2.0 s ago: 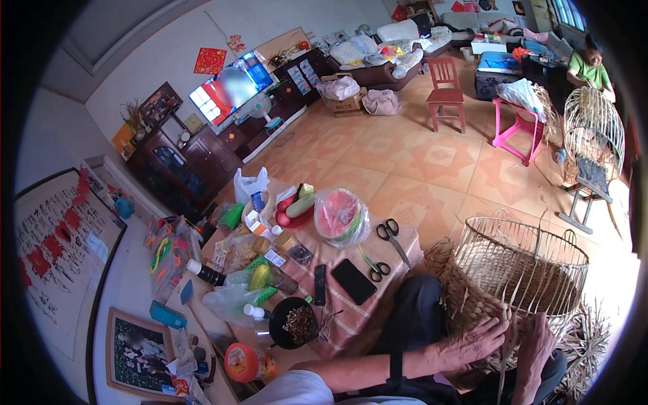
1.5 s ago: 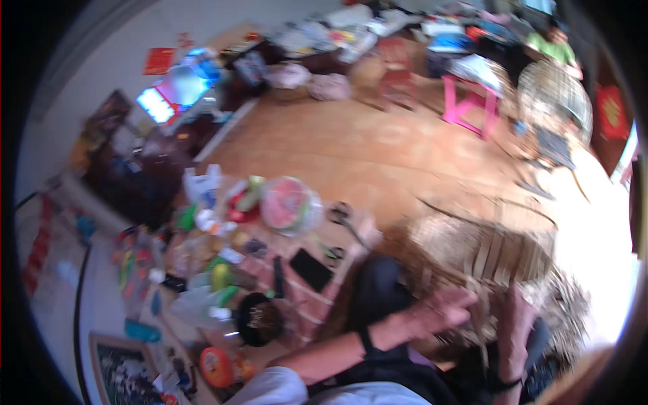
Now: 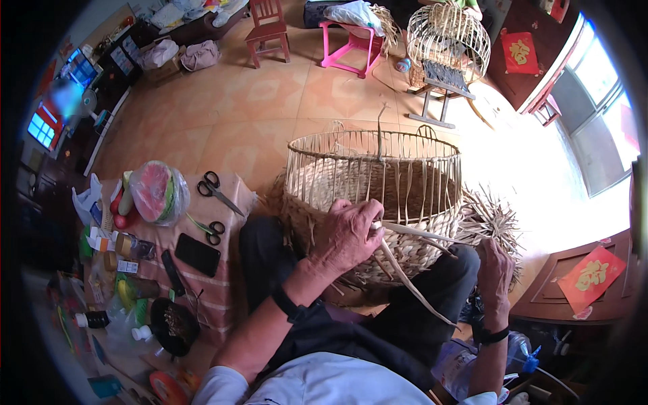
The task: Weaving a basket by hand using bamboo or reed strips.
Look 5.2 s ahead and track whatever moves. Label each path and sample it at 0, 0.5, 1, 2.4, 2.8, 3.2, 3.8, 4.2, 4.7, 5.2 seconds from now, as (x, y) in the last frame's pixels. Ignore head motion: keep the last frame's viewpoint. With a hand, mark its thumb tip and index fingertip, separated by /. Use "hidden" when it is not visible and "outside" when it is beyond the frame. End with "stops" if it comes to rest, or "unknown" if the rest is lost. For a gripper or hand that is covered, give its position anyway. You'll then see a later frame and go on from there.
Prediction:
woven reed basket: (371, 208) (371, 207) (363, 204) (373, 208) (383, 207) (405, 202) (414, 203) (413, 202) (414, 196) (417, 198)
left hand: (379, 230)/(379, 216) (359, 223)/(380, 209) (373, 236)/(383, 215) (378, 220)/(387, 210) (372, 224)/(386, 212) (376, 212)/(366, 210) (361, 210)/(345, 212) (358, 213)/(341, 217) (364, 216)/(345, 220) (374, 216)/(355, 219)
right hand: (483, 250)/(484, 248) (488, 242)/(491, 238) (434, 226)/(426, 219) (431, 254)/(434, 243) (478, 231)/(468, 239) (506, 271)/(498, 275) (421, 289)/(424, 288) (425, 259)/(428, 256) (420, 248)/(420, 246) (431, 286)/(433, 281)

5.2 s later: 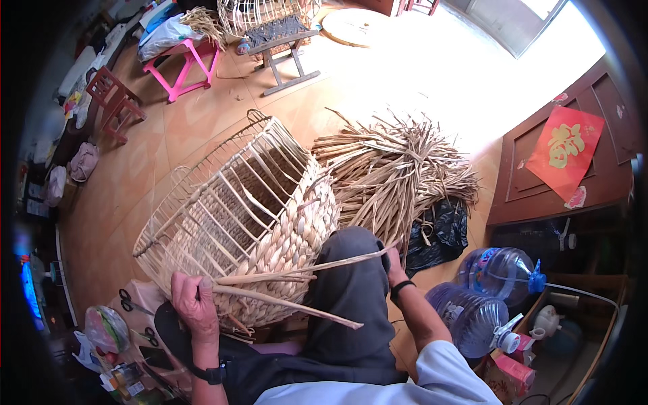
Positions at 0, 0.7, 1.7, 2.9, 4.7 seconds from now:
woven reed basket: (243, 225) (202, 263) (195, 265) (199, 268) (191, 276)
dried reed strip: hidden (431, 213) (242, 260) (256, 214) (290, 272)
left hand: (211, 275)/(205, 282) (186, 284)/(187, 275) (229, 269)/(214, 256) (237, 274)/(233, 268) (225, 272)/(229, 264)
right hand: (376, 250)/(376, 244) (424, 237)/(423, 241) (275, 276)/(253, 258) (251, 262)/(244, 254) (232, 263)/(232, 262)

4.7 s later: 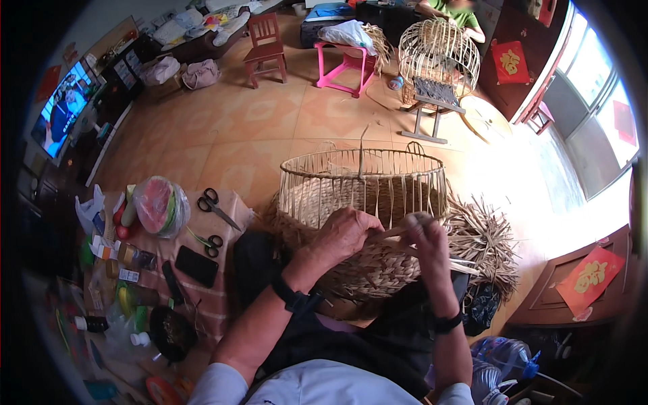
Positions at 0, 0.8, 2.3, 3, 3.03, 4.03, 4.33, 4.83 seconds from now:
woven reed basket: (361, 218) (363, 218) (360, 216) (360, 219) (358, 219) (360, 220) (355, 221) (348, 213)
dried reed strip: (425, 257) (452, 266) (402, 279) (387, 281) (386, 281) (446, 259) (423, 237) (417, 169)
left hand: (374, 234)/(378, 230) (378, 248)/(381, 228) (352, 228)/(340, 240) (325, 230)/(336, 223) (327, 232)/(339, 224) (351, 246)/(353, 234) (350, 242)/(353, 233) (373, 247)/(364, 219)
right hand: (411, 226)/(405, 226) (388, 215)/(390, 205) (405, 217)/(413, 230) (416, 256)/(423, 253) (406, 265)/(414, 259) (392, 290)/(387, 273) (383, 243)/(391, 226) (380, 194)/(382, 192)

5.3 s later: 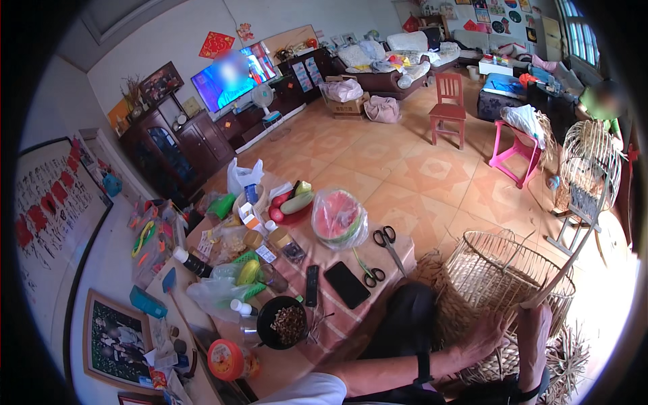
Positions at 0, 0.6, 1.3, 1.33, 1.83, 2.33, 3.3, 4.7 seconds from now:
woven reed basket: (503, 299) (501, 296) (506, 298) (504, 297) (505, 299) (506, 300) (503, 299) (508, 311)
dried reed strip: (559, 275) (511, 262) (504, 288) (502, 287) (499, 282) (518, 357) (521, 363) (518, 370)
left hand: (499, 339)/(497, 320) (498, 332)/(498, 325) (501, 323)/(501, 319) (502, 324)/(501, 320) (500, 328)/(498, 325) (502, 326)/(496, 326) (502, 326)/(504, 326) (492, 335)/(511, 320)
right hand: (520, 307)/(524, 306) (517, 311)/(524, 298) (519, 355)/(521, 353) (511, 363)/(515, 362) (514, 341)/(511, 347) (541, 396)/(534, 399) (491, 371)/(495, 365) (541, 310)/(536, 307)

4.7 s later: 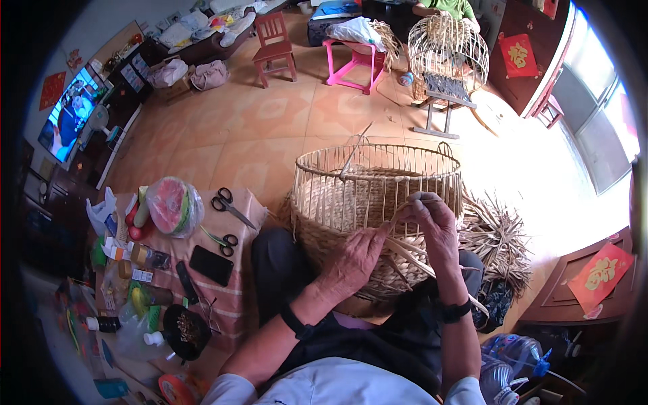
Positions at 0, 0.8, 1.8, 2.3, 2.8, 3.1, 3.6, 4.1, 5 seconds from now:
woven reed basket: (377, 218) (367, 208) (380, 209) (372, 204) (372, 202) (374, 204) (373, 204) (374, 206) (366, 214)
left hand: (374, 247)/(387, 225) (386, 249)/(386, 241) (390, 239)/(395, 235) (393, 237)/(391, 230) (392, 233)/(391, 230) (390, 233)/(391, 226) (393, 229)/(393, 225) (386, 231)/(396, 221) (364, 255)/(377, 240)
right hand: (418, 202)/(410, 201) (406, 236)/(412, 248) (399, 256)/(402, 265) (399, 254)/(406, 254) (396, 245)/(404, 245) (394, 240)/(400, 241) (405, 238)/(407, 232) (403, 238)/(405, 229) (394, 248)/(403, 244)

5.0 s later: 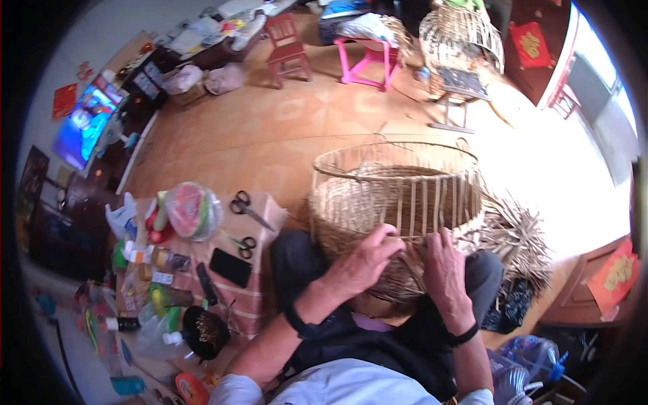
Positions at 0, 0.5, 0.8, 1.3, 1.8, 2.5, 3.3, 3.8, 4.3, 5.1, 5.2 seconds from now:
woven reed basket: (395, 218) (403, 218) (403, 216) (403, 215) (406, 216) (428, 215) (426, 213) (413, 217) (407, 208) (392, 218) (400, 218)
dried reed strip: hidden hidden hidden hidden hidden (484, 304) (489, 300) hidden hidden (473, 296) (478, 300)
left hand: (392, 259)/(405, 245) (407, 266)/(393, 256) (410, 246)/(407, 235) (404, 246)/(403, 236) (393, 241)/(405, 233) (380, 223)/(378, 219) (377, 228)/(378, 222) (420, 244)/(419, 238) (424, 239)/(423, 234) (405, 242)/(406, 238) (409, 244)/(410, 240)
right hand: (421, 252)/(431, 248) (447, 251)/(447, 245) (463, 250)/(465, 243) (473, 247)/(476, 242) (486, 239)/(491, 237) (464, 324)/(465, 326) (463, 328)/(467, 318) (511, 280)/(513, 274) unknown

